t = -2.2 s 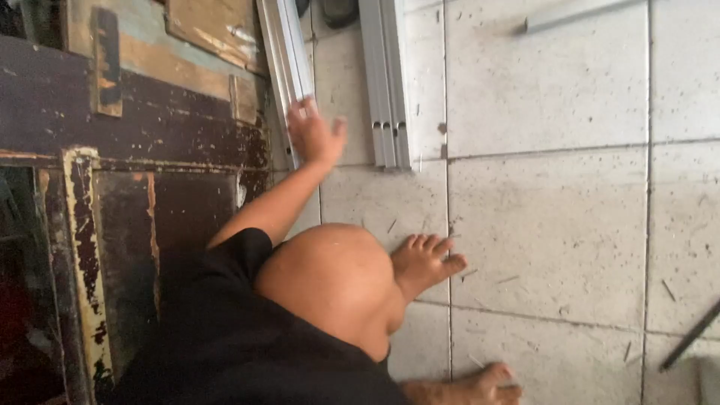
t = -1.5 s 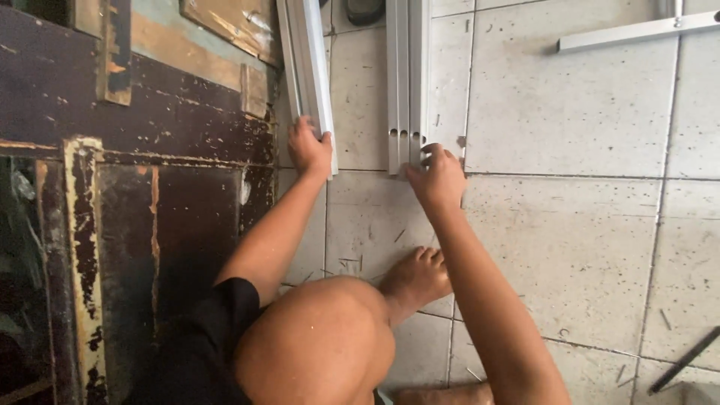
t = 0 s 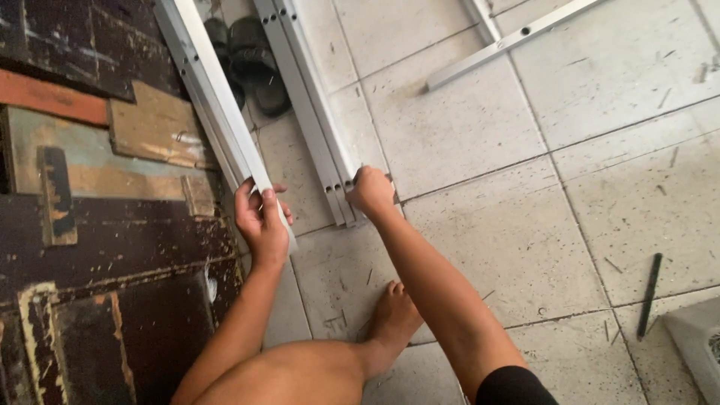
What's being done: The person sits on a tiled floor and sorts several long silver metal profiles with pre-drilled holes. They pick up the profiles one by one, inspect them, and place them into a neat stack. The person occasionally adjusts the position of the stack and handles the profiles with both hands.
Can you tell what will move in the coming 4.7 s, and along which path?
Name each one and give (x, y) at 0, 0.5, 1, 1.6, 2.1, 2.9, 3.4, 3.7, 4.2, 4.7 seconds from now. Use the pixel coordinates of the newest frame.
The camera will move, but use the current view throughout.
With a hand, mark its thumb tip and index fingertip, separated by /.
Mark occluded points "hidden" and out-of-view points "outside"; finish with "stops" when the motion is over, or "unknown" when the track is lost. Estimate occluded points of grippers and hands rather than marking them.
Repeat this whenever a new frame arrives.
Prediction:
long silver metal profile with drilled holes: (318, 90) (357, 91) (701, 277) (600, 114) (643, 57) (600, 266) (666, 311) (674, 329) stops
long silver metal profile with drilled holes: (227, 101) (263, 109) (440, 72) outside (389, 10) (400, 175) (462, 219) (473, 208) (478, 213) (484, 235)
left hand: (264, 188)/(259, 177) (308, 180)/(295, 171) (447, 175)/(434, 158) (425, 52)/(397, 33) (420, 42)/(402, 22) (473, 275)/(438, 262) (527, 360)/(495, 351) (492, 342)/(473, 331) (508, 333)/(512, 332) (527, 362)/(538, 369)
right hand: (352, 197)/(358, 186) (413, 184)/(421, 172) outside (631, 312)/(661, 292) (637, 223)/(666, 209) (613, 404)/(629, 390) (630, 373)/(649, 373) outside outside outside

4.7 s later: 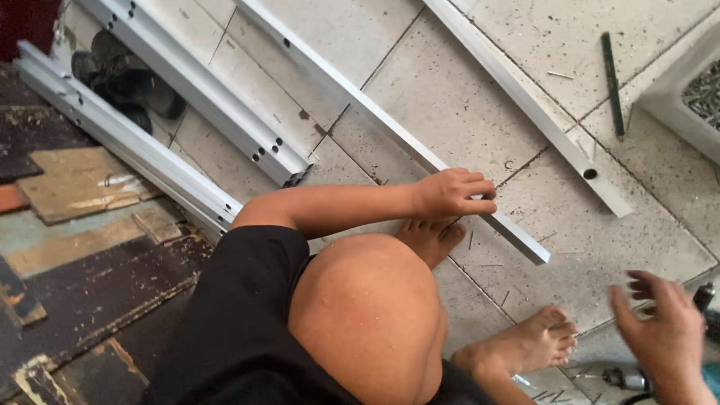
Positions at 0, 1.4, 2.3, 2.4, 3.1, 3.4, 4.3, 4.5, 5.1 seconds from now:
long silver metal profile with drilled holes: (374, 110) (401, 139) (341, 153) (327, 152) (323, 154) (324, 151) (287, 156) (259, 159) (170, 207)
left hand: (478, 206)/(486, 207) (485, 230)/(490, 209) (320, 200)/(304, 174) (266, 199)/(241, 183) (222, 225)/(196, 227) (223, 224)/(203, 229) (223, 229)/(209, 233) (224, 228)/(207, 234) (213, 206)/(200, 204)
right hand: (621, 296)/(638, 277) (552, 293)/(549, 264) (466, 266)/(454, 247) (454, 261)/(444, 246) (461, 275)/(459, 260) (463, 272)/(460, 256) (417, 257)/(412, 239) (366, 244)/(359, 228) (284, 273)/(271, 247)

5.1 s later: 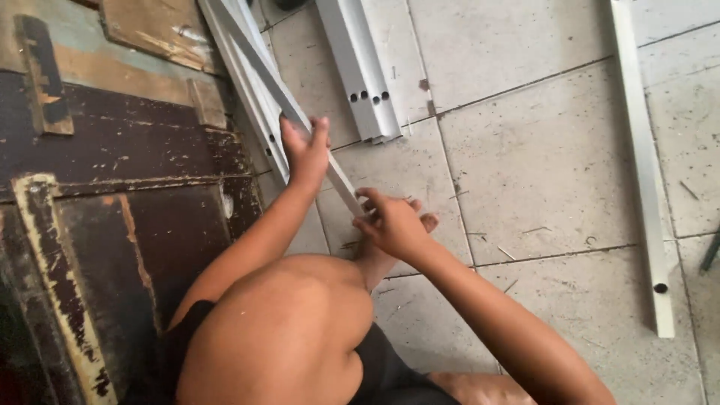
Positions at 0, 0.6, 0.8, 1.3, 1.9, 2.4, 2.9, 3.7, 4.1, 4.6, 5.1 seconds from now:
long silver metal profile with drilled holes: (279, 90) (254, 58) (254, 54) (252, 44) (240, 17) (240, 11) (242, 19) (250, 43) (249, 37) (255, 26) (365, 8)
left hand: (325, 119)/(306, 106) (285, 100)/(258, 82) (285, 94)/(256, 74) (276, 72)/(244, 54) (273, 67)/(242, 53) (283, 67)/(238, 52) (285, 66)/(245, 52) (279, 71)/(254, 55) (276, 75)/(261, 59) (262, 53)/(248, 34) (390, 20)/outside
right hand: (362, 228)/(362, 195) (379, 234)/(381, 220) (383, 225)/(385, 215) (386, 220)/(387, 215) (388, 221)/(387, 207) (389, 223)/(387, 213) (393, 226)/(393, 212) (392, 223)/(388, 216) (395, 225)/(390, 212) (388, 232)/(390, 216) (396, 152)/(435, 126)

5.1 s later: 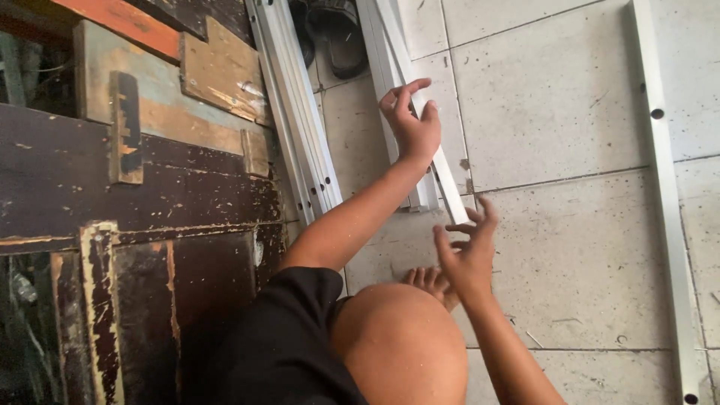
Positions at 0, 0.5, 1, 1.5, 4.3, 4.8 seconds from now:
long silver metal profile with drilled holes: (413, 90) (416, 84) (444, 84) (429, 71) (398, 109) (398, 109)
left hand: (434, 102)/(428, 81) (431, 122)/(434, 106) (415, 97)/(403, 76) (399, 83)/(375, 66) (309, 198)/(277, 187) (317, 195)/(276, 185)
right hand: (434, 229)/(473, 208) (447, 213)/(443, 200) (455, 212)/(452, 200) (432, 207)/(445, 181) unknown

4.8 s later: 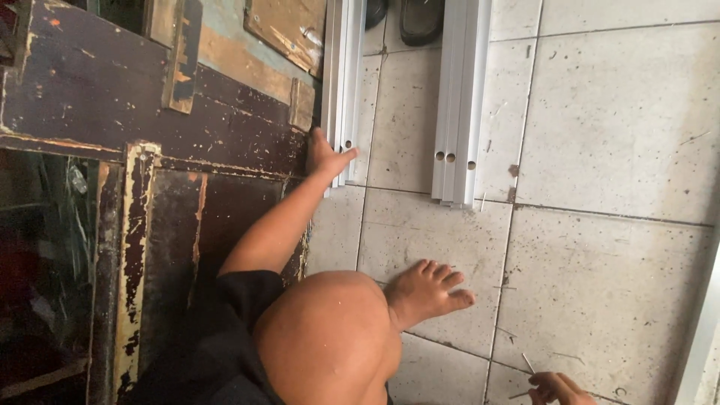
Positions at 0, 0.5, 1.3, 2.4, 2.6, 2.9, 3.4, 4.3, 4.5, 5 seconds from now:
long silver metal profile with drilled holes: (333, 79) (333, 79) (333, 79) (344, 37) (350, 33) (520, 88) (650, 184) (613, 216) (633, 212) (633, 212)
left hand: (358, 150)/(319, 129) (343, 140)/(316, 131) (347, 144)/(341, 129) (333, 128)/(336, 124) (360, 140)/(353, 130) (506, 229)/(493, 163) (577, 313)/(571, 283) (492, 120)/(453, 78) stops

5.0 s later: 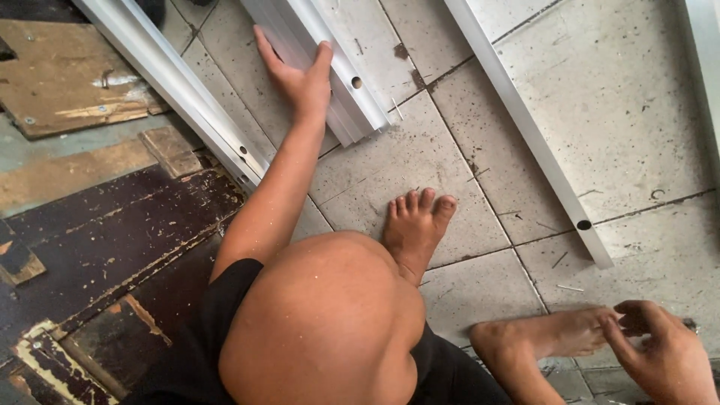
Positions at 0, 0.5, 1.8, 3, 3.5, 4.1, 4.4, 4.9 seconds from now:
long silver metal profile with drilled holes: (708, 68) (708, 68) (708, 68) (708, 68) (708, 68) (708, 68) (701, 83) (487, 174)
right hand: (607, 326)/(629, 319) (581, 354)/(588, 343) unknown

